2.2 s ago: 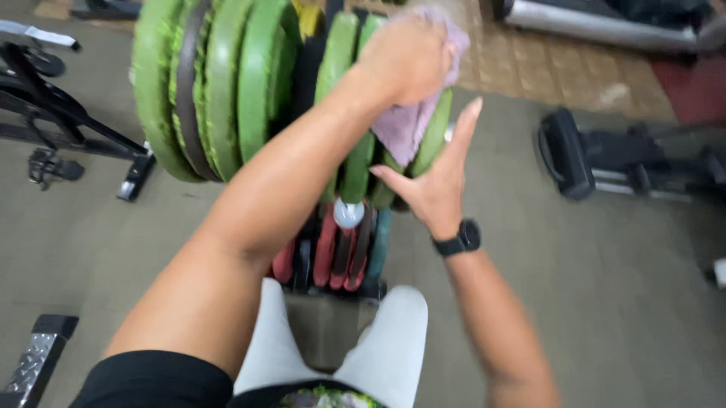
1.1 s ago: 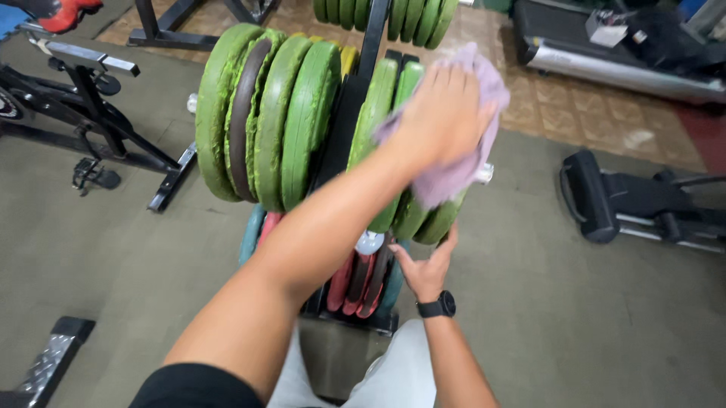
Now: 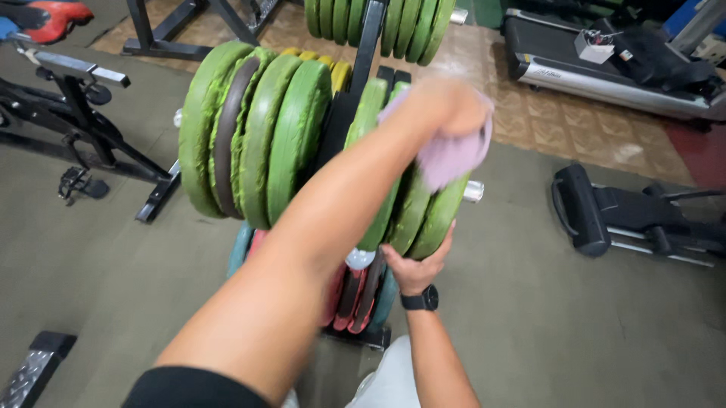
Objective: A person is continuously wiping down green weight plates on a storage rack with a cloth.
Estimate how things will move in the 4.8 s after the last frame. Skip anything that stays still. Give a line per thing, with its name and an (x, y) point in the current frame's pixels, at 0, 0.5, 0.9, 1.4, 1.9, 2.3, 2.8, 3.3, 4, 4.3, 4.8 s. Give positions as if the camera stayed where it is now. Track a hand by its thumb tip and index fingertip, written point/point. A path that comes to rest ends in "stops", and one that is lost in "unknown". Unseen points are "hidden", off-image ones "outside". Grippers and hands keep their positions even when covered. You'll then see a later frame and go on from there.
lilac cleaning cloth: (454, 142) (446, 160) (453, 134) (448, 162) (447, 157) (454, 149) (450, 164) (461, 148) (466, 152) (462, 160) (457, 157)
green weight plate: (440, 213) (450, 215) (448, 192) (427, 247) (431, 230) (440, 216) (445, 225) (446, 210) (444, 215) (431, 235) (432, 225)
green weight plate: (411, 211) (401, 236) (415, 194) (396, 243) (403, 224) (407, 214) (404, 227) (414, 206) (416, 209) (406, 225) (403, 218)
left hand: (482, 109)/(463, 134) (491, 138)/(462, 105) (486, 115)/(472, 102) (490, 165)/(468, 118) (491, 136)/(467, 100) (479, 120)/(467, 127) (492, 126)/(476, 93) (476, 115)/(473, 126) (475, 114)/(468, 135) (490, 121)/(478, 102) (497, 120)/(468, 108)
right hand: (383, 255)/(454, 233) (396, 215)/(474, 182) (397, 218)/(473, 186) (387, 267)/(444, 243) (393, 233)/(443, 214) (379, 256)/(427, 238) (399, 227)/(472, 200) (393, 241)/(468, 216) (395, 225)/(475, 187) (389, 246)/(452, 225) (377, 253)/(442, 234)

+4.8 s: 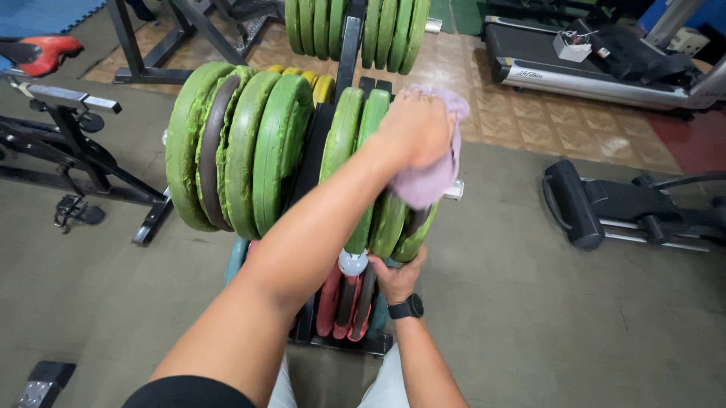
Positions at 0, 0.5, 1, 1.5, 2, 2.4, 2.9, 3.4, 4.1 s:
lilac cleaning cloth: (431, 159) (437, 146) (432, 165) (439, 154) (371, 117) (357, 117) (358, 82) (368, 124) (356, 167)
green weight plate: (416, 227) (424, 212) (422, 218) (420, 226) (433, 175) (433, 159) (435, 165) stops
green weight plate: (388, 222) (393, 208) (393, 212) (393, 218) (401, 175) (403, 182) (406, 166) (405, 187) (412, 135)
left hand: (464, 121)/(439, 112) (445, 110)/(442, 123) (458, 142)/(440, 108) (450, 118)/(444, 131) (328, 74)/(344, 84) (419, 140)/(393, 100) (425, 99)/(408, 95) (414, 120)/(391, 84) (411, 184)/(392, 138)
right hand: (365, 258)/(427, 235) (425, 262)/(439, 237) (376, 227)/(433, 192) (377, 250)/(434, 223) (397, 254)/(461, 222) (372, 217)/(454, 185) (383, 220)/(454, 200) (382, 224)/(449, 203) (392, 219)/(451, 200)

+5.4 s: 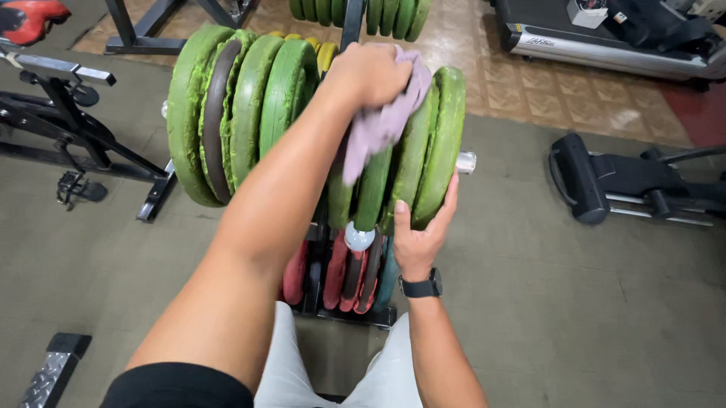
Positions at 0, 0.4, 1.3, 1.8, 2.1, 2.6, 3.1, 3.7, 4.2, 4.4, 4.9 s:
lilac cleaning cloth: (386, 113) (387, 113) (386, 131) (386, 141) (384, 142) (380, 137) (381, 134) (296, 255) (329, 316) (338, 318) (346, 339)
clear spray bottle: (360, 236) (360, 236) (360, 236) (360, 236) (360, 236) (347, 237) (347, 236) (387, 355) (362, 401) (371, 403) (371, 407)
right hand: (404, 210)/(458, 186) (406, 211)/(458, 187) (398, 174)/(462, 155) (424, 211)/(462, 188) (342, 260)/(382, 231) (339, 220)/(344, 208) (350, 223)/(355, 212) (396, 339)/(395, 319) (354, 388)/(342, 383) (364, 385)/(351, 380) (369, 383)/(357, 389)

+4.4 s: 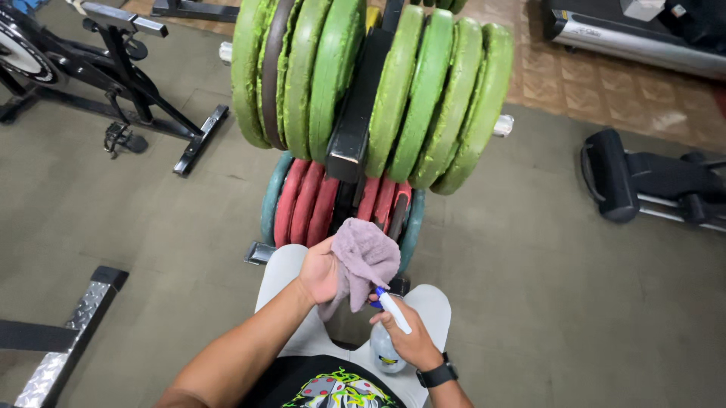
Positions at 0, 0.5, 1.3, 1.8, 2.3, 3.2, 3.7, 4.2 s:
lilac cleaning cloth: (363, 261) (368, 281) (355, 281) (288, 285) (262, 278) (371, 237) (376, 239) (373, 249)
clear spray bottle: (388, 337) (389, 343) (383, 325) (401, 326) (412, 325) (378, 308) stops
left hand: (346, 241)/(377, 249) (361, 258)/(388, 267) (350, 261)/(379, 272) (279, 260)/(295, 262) (245, 254)/(265, 251) (353, 213)/(388, 221) (358, 214)/(394, 218) (356, 226)/(390, 234)
right hand: (384, 318)/(370, 319) (387, 320)/(374, 328) (390, 306)/(378, 295) (416, 317)/(406, 304) (433, 322)/(422, 313) (388, 288)/(374, 307) (396, 292)/(384, 300) (393, 298)/(380, 297)

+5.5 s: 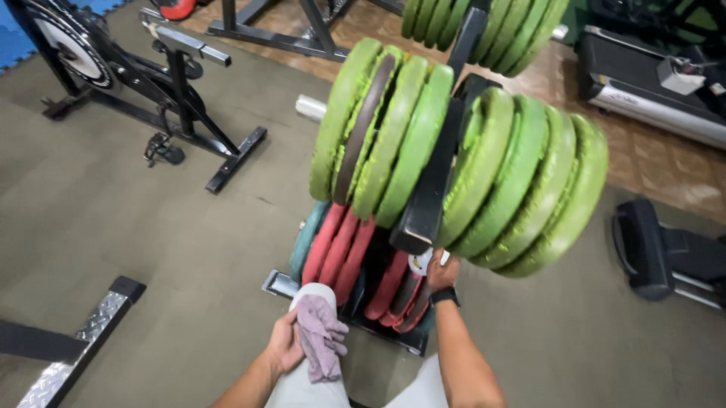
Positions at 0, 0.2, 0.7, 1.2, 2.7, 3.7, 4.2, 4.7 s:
lilac cleaning cloth: (321, 335) (320, 332) (320, 325) stops
left hand: (305, 308)/(332, 312) (306, 304)/(332, 309) (307, 299)/(332, 305) (305, 301)/(330, 306) (309, 295)/(334, 302) stops
right hand: (442, 244)/(444, 254) (423, 240)/(430, 235) (405, 252)/(414, 239) (412, 251)/(416, 243) (408, 256)/(411, 271) (407, 246)/(427, 241) (399, 245)/(424, 242) (408, 244)/(420, 241)

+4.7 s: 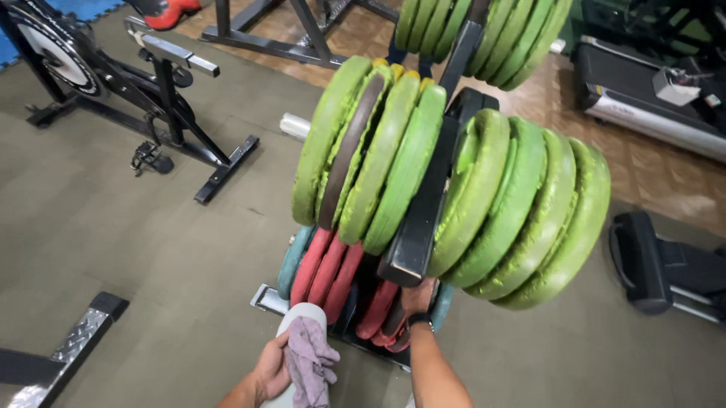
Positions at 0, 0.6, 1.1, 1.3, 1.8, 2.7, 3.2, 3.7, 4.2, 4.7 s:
lilac cleaning cloth: (310, 360) (334, 362) (375, 344) (382, 347) (382, 370) (372, 402) (371, 391) (385, 329) (511, 198) (536, 142)
green weight plate: (576, 227) (576, 227) (576, 227) (576, 227) (576, 227) (576, 227) (576, 227) (576, 227) (580, 211) (565, 215)
left hand: (298, 331)/(322, 334) (328, 334)/(347, 340) (346, 323)/(362, 321) (353, 335)/(377, 334) (370, 382)/(394, 373) (392, 368)/(400, 367) (380, 382)/(416, 357) (423, 341)/(426, 348) (527, 261)/(532, 231) (585, 150)/(565, 156)
right hand: (403, 273)/(415, 269) (378, 332)/(375, 319) (389, 366)/(390, 360) (399, 363)/(400, 359) (374, 392)/(388, 347) (383, 375)/(394, 380) (395, 353)/(401, 343) (611, 275)/(646, 265) (598, 234)/(628, 212) (591, 241)/(617, 215)

